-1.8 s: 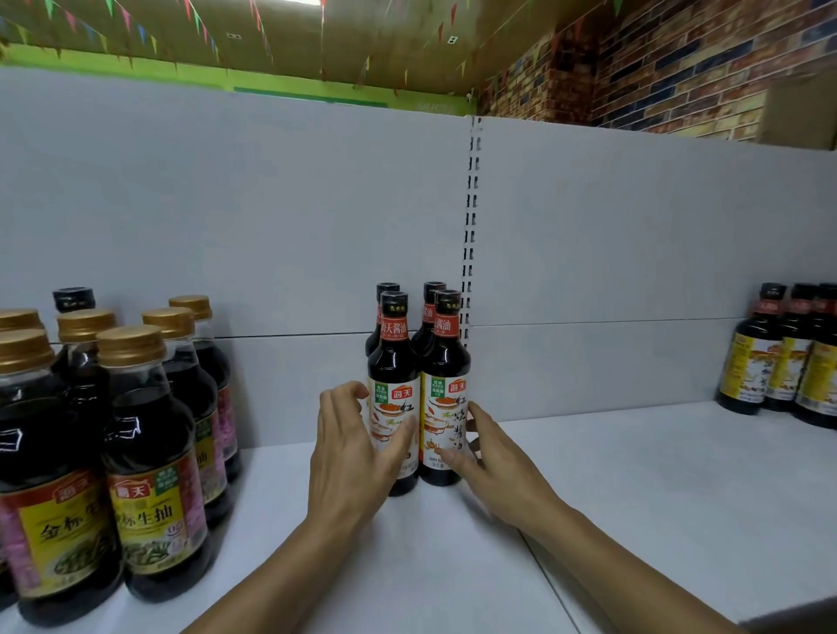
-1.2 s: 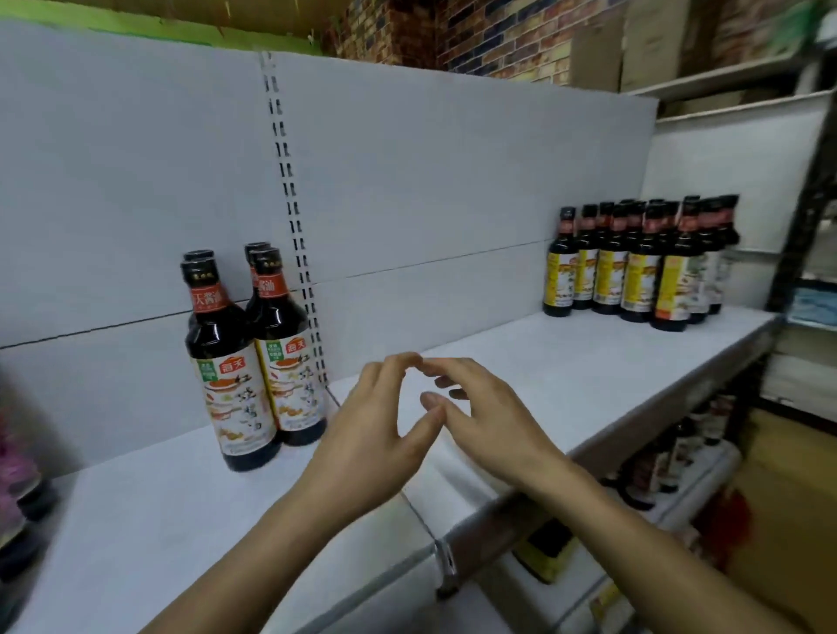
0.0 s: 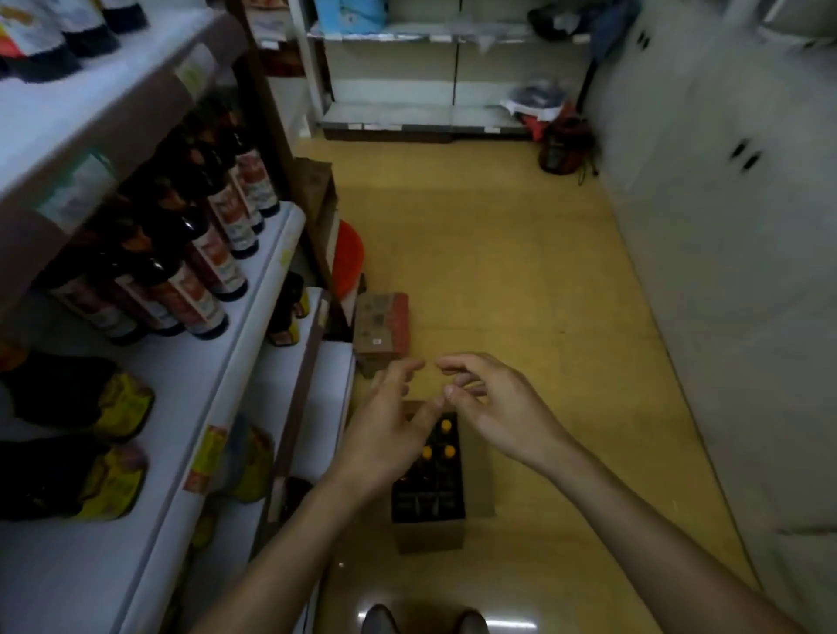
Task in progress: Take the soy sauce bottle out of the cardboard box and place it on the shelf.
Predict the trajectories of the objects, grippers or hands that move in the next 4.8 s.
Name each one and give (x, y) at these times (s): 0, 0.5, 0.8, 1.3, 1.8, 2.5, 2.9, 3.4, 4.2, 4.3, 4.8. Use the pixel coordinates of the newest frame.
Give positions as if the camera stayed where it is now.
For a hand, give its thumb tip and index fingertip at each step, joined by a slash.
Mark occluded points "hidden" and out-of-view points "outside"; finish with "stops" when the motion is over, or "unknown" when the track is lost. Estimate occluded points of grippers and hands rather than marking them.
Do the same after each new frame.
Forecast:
dark soy sauce bottle with black cap and white label: hidden hidden hidden (431, 480) (429, 481) (428, 475) (431, 468) (434, 464) (436, 453) (438, 448) (434, 444)
left hand: (446, 386)/(430, 354) (430, 444)/(424, 421) (428, 468)/(421, 448) (430, 481)/(430, 458) (419, 479)/(426, 460) (422, 484)/(427, 459) (435, 485)/(434, 457) (437, 484)/(438, 459) (445, 476)/(445, 455) (446, 472)/(443, 453) (441, 471)/(439, 450)
right hand: (443, 382)/(433, 357) (439, 434)/(435, 417) (436, 458)/(433, 444) (438, 480)/(435, 465) (429, 485)/(428, 472) (424, 468)/(425, 461) (430, 452)/(430, 448) (432, 452)/(428, 443) (434, 451)/(436, 431) (434, 446)/(439, 427) (437, 449)/(433, 436)

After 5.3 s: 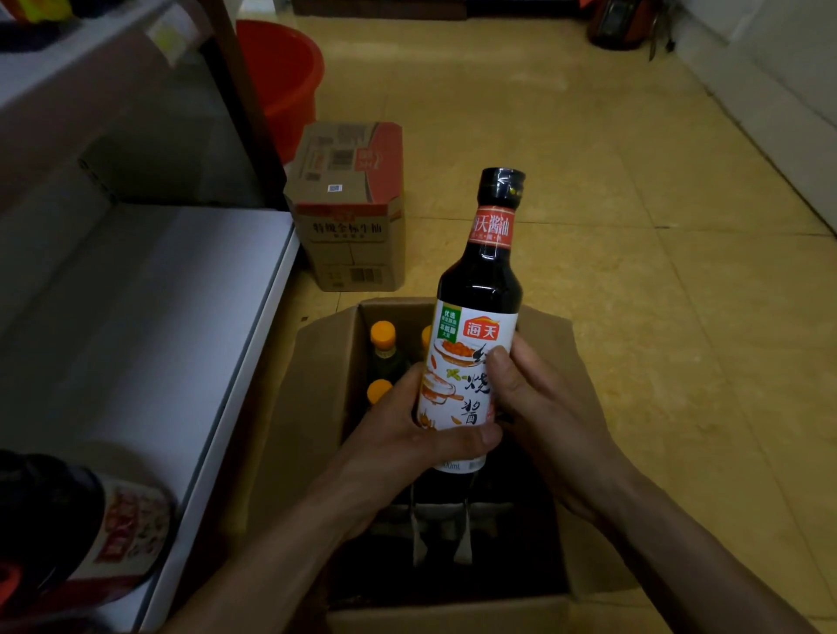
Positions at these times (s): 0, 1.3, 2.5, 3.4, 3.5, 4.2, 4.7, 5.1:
dark soy sauce bottle with black cap and white label: (469, 337) (535, 387) hidden hidden hidden hidden hidden hidden

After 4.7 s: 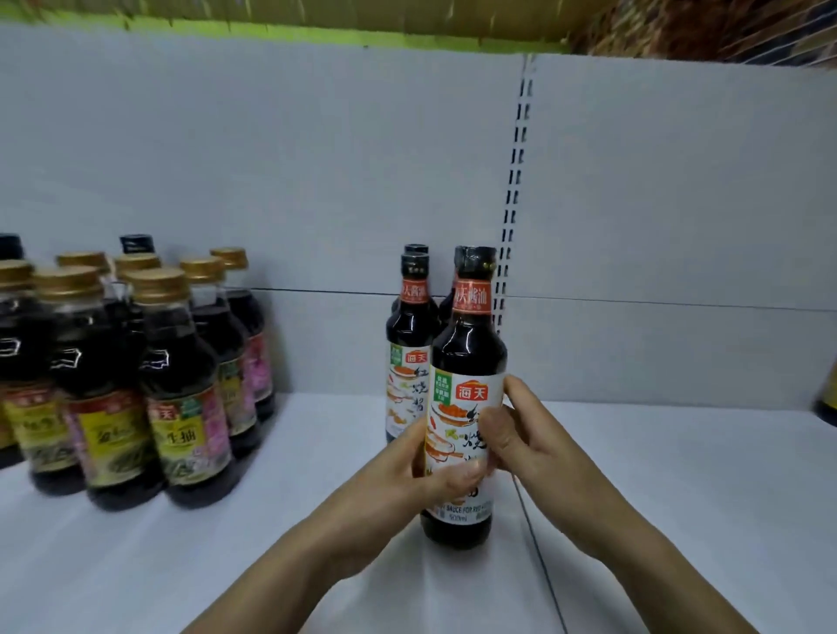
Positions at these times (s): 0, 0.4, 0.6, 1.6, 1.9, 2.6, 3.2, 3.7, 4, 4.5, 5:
dark soy sauce bottle with black cap and white label: (464, 401) (430, 398) (423, 398) (410, 390) (410, 390) (409, 386) (407, 385) (402, 381) (402, 381) (402, 381) hidden
left hand: (485, 468)/(481, 414) (444, 459)/(447, 408) (443, 457)/(444, 407) (427, 448)/(415, 401) (429, 448)/(405, 401) (425, 440)/(404, 398) (425, 440)/(393, 364) (418, 429)/(401, 400) (485, 486)/(489, 452) outside unknown
right hand: (482, 410)/(460, 378) (437, 403)/(424, 363) (429, 404)/(418, 357) (420, 412)/(416, 377) (409, 433)/(417, 387) (411, 426)/(417, 385) (418, 424)/(422, 383) (455, 418)/(467, 376) (524, 458)/(527, 411) outside unknown

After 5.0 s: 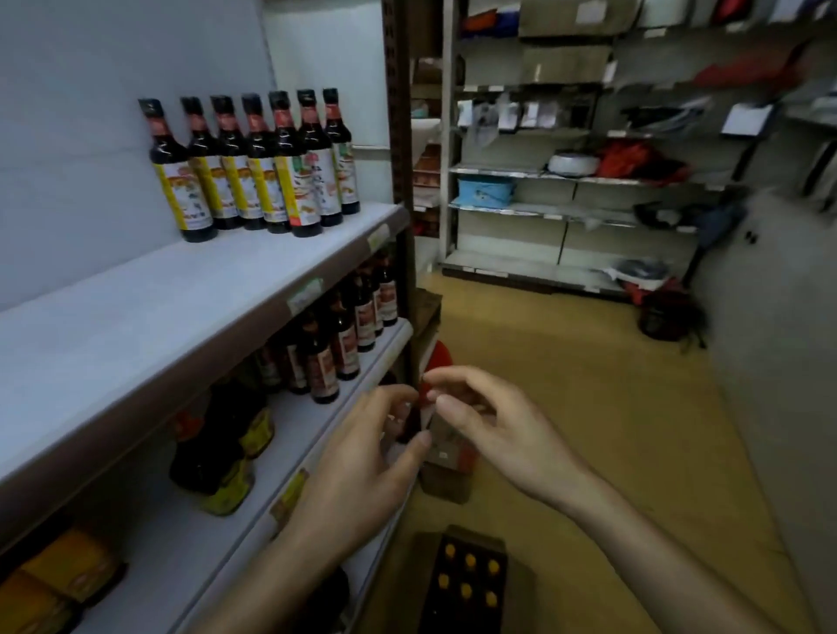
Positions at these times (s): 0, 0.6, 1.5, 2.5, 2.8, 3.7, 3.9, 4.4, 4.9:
dark soy sauce bottle with black cap and white label: hidden hidden hidden (441, 617) (441, 617) (440, 616) (441, 617) (453, 598) (469, 588)
left hand: (432, 428)/(426, 391) (480, 467)/(482, 437) (472, 570)/(474, 548) (443, 588)/(449, 576) (444, 587)/(450, 578) (444, 589)/(450, 580) (438, 586)/(447, 579) (447, 607)/(459, 579) (476, 610)/(476, 580)
right hand: (439, 394)/(422, 373) (485, 417)/(479, 408) (479, 541)/(475, 530) (456, 615)/(453, 601) (443, 612)/(442, 595) (434, 616)/(433, 598) (437, 614)/(435, 602) (459, 583)/(458, 575) (473, 568)/(474, 554)

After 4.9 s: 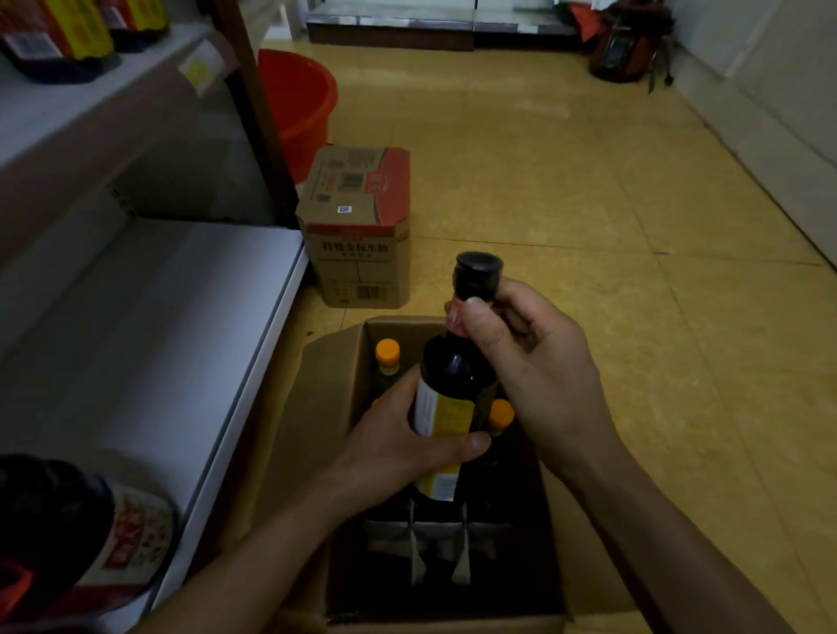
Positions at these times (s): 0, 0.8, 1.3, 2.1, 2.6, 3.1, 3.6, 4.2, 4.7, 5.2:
dark soy sauce bottle with black cap and white label: (455, 390) (498, 343) (479, 332) (484, 330) (468, 341) (459, 341) (475, 475) hidden hidden hidden
left hand: (485, 439)/(467, 371) (515, 468)/(507, 379) (515, 433)/(482, 367) (508, 427)/(501, 386) (494, 425)/(485, 384) (489, 445)/(463, 382) outside/(471, 549) unknown
right hand: (469, 312)/(457, 288) (524, 324)/(484, 302) (470, 364)/(470, 316) (494, 345)/(472, 322) (482, 344)/(455, 329) (472, 355)/(445, 324) (487, 519)/(462, 465) unknown

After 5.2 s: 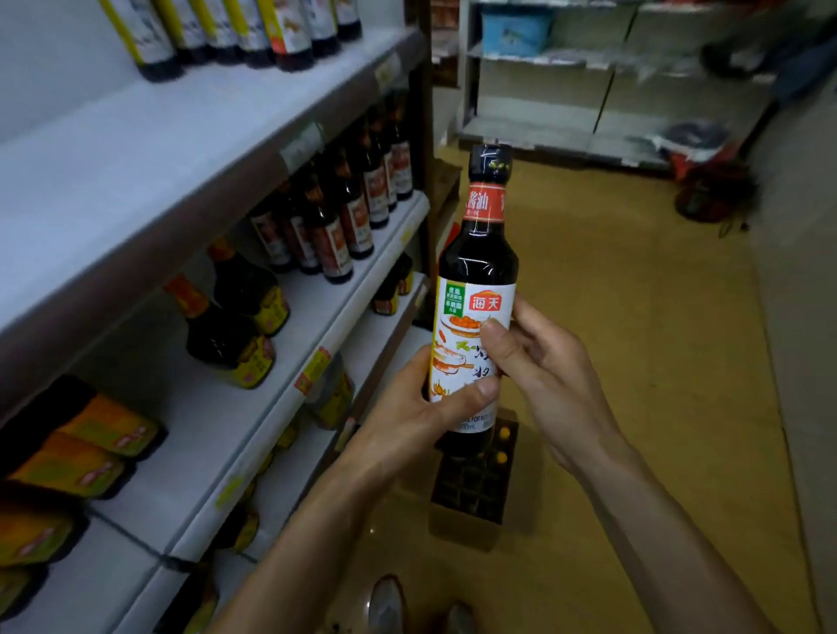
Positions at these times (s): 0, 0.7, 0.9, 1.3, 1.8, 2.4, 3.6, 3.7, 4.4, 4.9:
dark soy sauce bottle with black cap and white label: (473, 307) (283, 237) (164, 220) outside outside outside outside outside outside outside
left hand: (492, 384)/(481, 348) (305, 337)/(309, 288) (181, 321)/(192, 272) outside outside outside unknown
right hand: (485, 329)/(472, 292) (256, 258)/(237, 201) (86, 247)/(66, 175) outside outside outside outside outside outside outside

